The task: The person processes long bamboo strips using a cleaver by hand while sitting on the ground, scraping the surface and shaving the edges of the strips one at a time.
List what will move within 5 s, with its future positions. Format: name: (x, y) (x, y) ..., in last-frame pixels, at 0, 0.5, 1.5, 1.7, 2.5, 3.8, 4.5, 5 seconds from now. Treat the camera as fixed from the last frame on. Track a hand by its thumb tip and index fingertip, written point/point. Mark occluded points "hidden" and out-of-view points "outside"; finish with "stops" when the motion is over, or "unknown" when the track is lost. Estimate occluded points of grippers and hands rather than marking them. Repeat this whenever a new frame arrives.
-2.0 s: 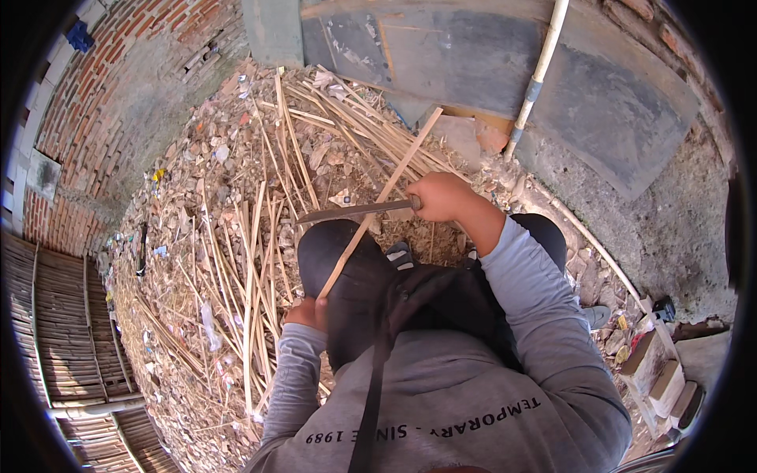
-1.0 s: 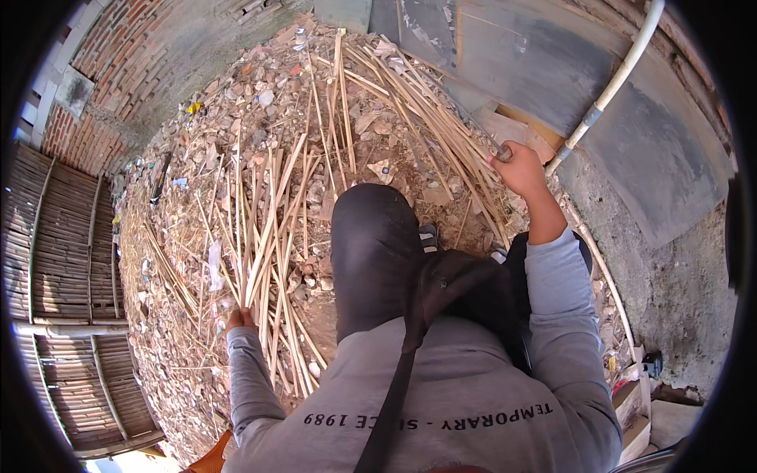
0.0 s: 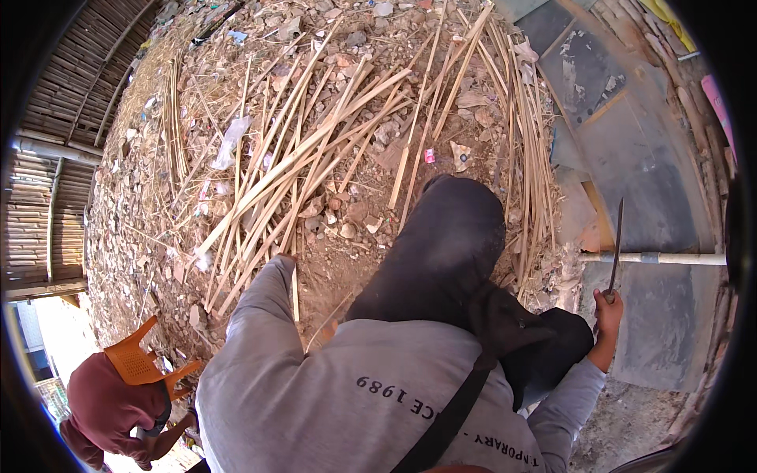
long metal cleaver: (617, 251) (618, 266) (573, 256) (565, 247) (573, 257) (584, 241) hidden hidden
long bamboo strip: (293, 157) (314, 155) (332, 143) (335, 141) (335, 140) (344, 135) stops
left hand: (301, 255)/(294, 256) (279, 201)/(261, 194) unknown
right hand: (599, 300)/(603, 309) (597, 305)/(601, 314) (570, 291)/(581, 292) (563, 286)/(575, 284) (569, 303)/(582, 300) (582, 277)/(590, 268) (526, 249)/(531, 246) (518, 249)/(525, 245)

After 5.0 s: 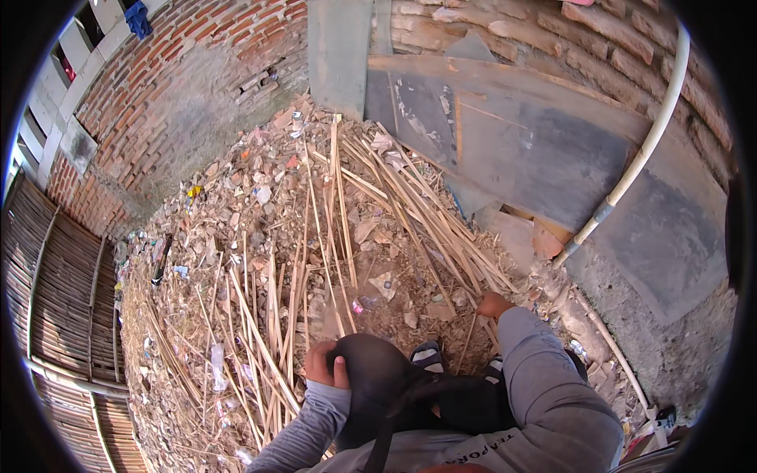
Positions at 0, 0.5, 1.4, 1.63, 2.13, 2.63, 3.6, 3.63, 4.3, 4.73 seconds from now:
long metal cleaver: hidden hidden (432, 305) (413, 317) (397, 343) (413, 324) (408, 329) (407, 331) (407, 321) (407, 312)
long bamboo strip: hidden hidden (410, 283) (382, 304) (389, 355) (443, 353) (440, 322) (442, 318) (441, 305) (437, 303)
left hand: (341, 357)/(331, 346) (341, 354)/(334, 343) (321, 347)/(268, 334) (298, 338)/(258, 314) (337, 368)/(321, 335) (313, 400)/(290, 375) (342, 412)/(330, 408) (341, 413)/(330, 411) (338, 416)/(337, 418) (336, 415)/(337, 417)
right hand: (477, 311)/(483, 300) (480, 294)/(483, 279) (486, 342)/(481, 327) (475, 354)/(467, 343) (466, 373)/(456, 362) (474, 346)/(469, 325) (476, 348)/(474, 329) (474, 349)/(473, 332) (465, 344)/(467, 326) (469, 329)/(471, 313)

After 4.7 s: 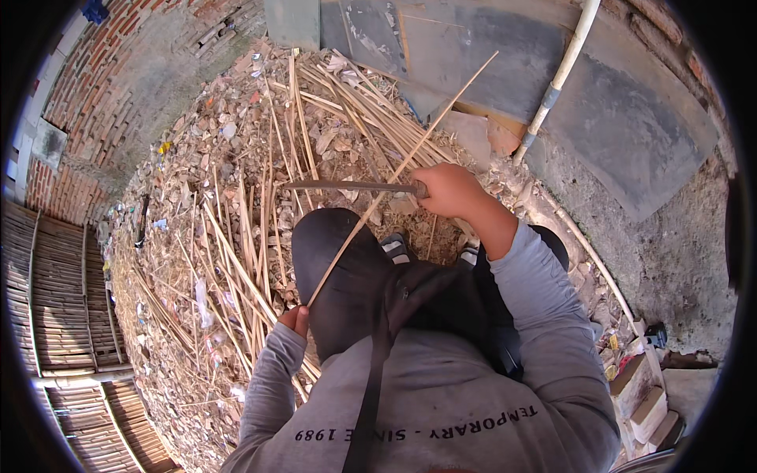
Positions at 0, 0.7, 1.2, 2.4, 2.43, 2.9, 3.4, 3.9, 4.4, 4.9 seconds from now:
long metal cleaver: (357, 186) (382, 151) (367, 163) (358, 194) (362, 187) (363, 175) (391, 140) (387, 145) (367, 171) (381, 149)
long bamboo strip: (390, 184) (388, 189) (381, 174) (386, 173) stops
right hand: (419, 198)/(420, 183) (429, 185)/(431, 171) (420, 193)/(425, 180) (426, 196)/(425, 182) (427, 194)/(426, 180) (428, 194)/(429, 180) (435, 177)/(436, 166) (432, 178)/(438, 166) (427, 189)/(430, 176) (429, 181)/(433, 168)

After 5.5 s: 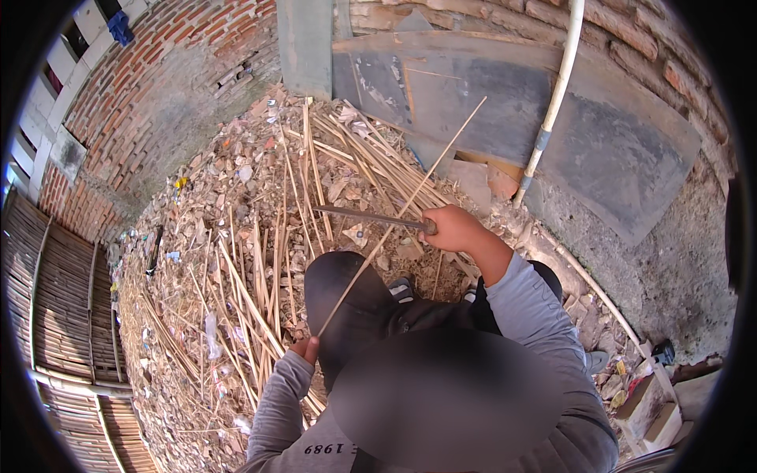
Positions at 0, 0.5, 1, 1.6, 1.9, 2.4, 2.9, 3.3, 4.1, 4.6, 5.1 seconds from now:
long metal cleaver: (375, 216) (375, 217) (375, 219) (374, 216) (372, 215) (367, 221) (364, 233) (391, 192) (371, 225) stops
right hand: (425, 238)/(430, 229) (426, 238)/(431, 228) (426, 238)/(431, 229) (426, 237)/(431, 225) (426, 237)/(428, 224) (425, 235)/(426, 221) (425, 243)/(424, 228) (435, 223)/(436, 210) (425, 242)/(428, 232) stops

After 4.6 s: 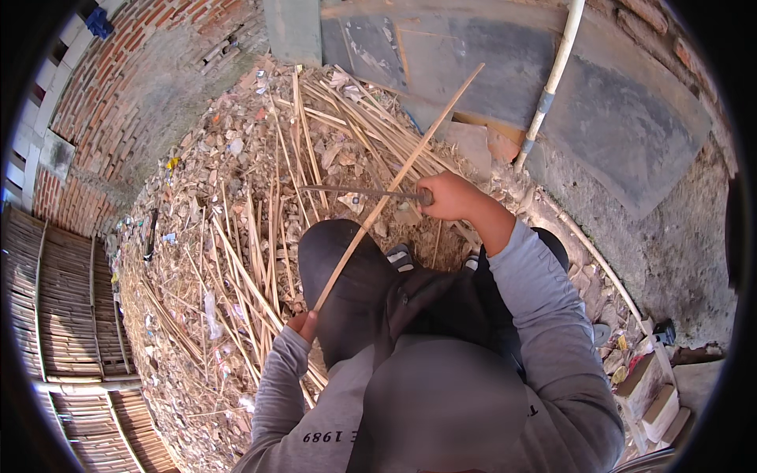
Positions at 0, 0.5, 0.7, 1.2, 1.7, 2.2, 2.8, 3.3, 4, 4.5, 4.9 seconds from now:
long metal cleaver: (367, 192) (367, 193) (367, 194) (368, 194) (368, 197) (383, 171) (359, 194) (354, 218) (351, 225) (361, 223) (353, 232)
long bamboo strip: (390, 190) (390, 192) (390, 192) (391, 193) (390, 194) (394, 202) (375, 191) (370, 207) (372, 196) (391, 224) (379, 223)
left hand: (313, 314)/(319, 316) (314, 314)/(320, 318) (314, 313)/(320, 319) (314, 312)/(322, 322) (313, 313)/(320, 324) (317, 316)/(312, 322) (300, 323)/(300, 330) (297, 333)/(299, 344) (310, 316)/(304, 318) (307, 331)/(304, 334) (297, 337)/(297, 344)
right hand: (423, 208)/(426, 196) (425, 210)/(427, 197) (425, 210)/(426, 197) (424, 210)/(427, 200) (423, 208)/(429, 198) (437, 191)/(440, 178) (420, 203)/(423, 191) (423, 212)/(420, 198) (418, 222)/(417, 211) (431, 214)/(427, 204) (421, 226)/(420, 212)

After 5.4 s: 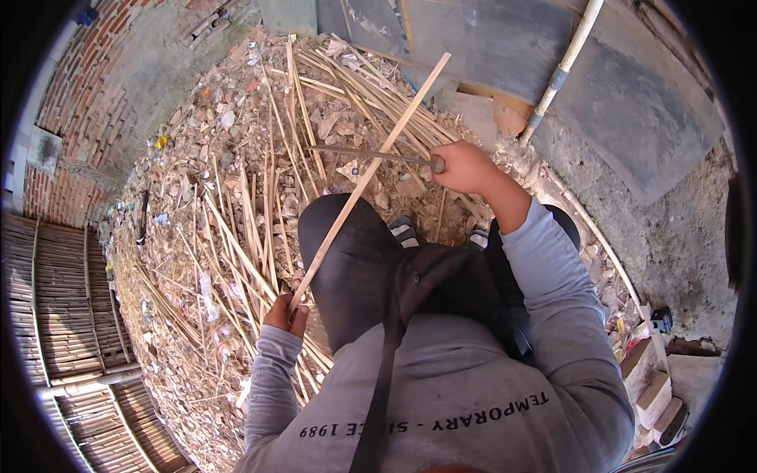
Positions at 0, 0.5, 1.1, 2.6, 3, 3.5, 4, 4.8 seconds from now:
long metal cleaver: (376, 155) (391, 132) (367, 168) (382, 152) (366, 177) (359, 194) (360, 176) (360, 177)
long bamboo strip: (365, 180) (367, 175) (371, 191) (371, 206) (375, 198) (374, 196) (372, 191) (370, 187)
left hand: (306, 308)/(294, 304) (314, 295)/(310, 297) (316, 297)/(311, 303) (316, 293)/(308, 297) (317, 294)/(309, 296) (317, 292)/(310, 298) (317, 290)/(310, 296) (317, 292)/(311, 290)
right hand: (432, 178)/(434, 163) (436, 170)/(436, 158) (434, 186)/(432, 177) (434, 178)/(436, 167) (428, 191)/(428, 182) (427, 195)/(427, 185) (430, 190)/(429, 181) (431, 186)/(427, 170)

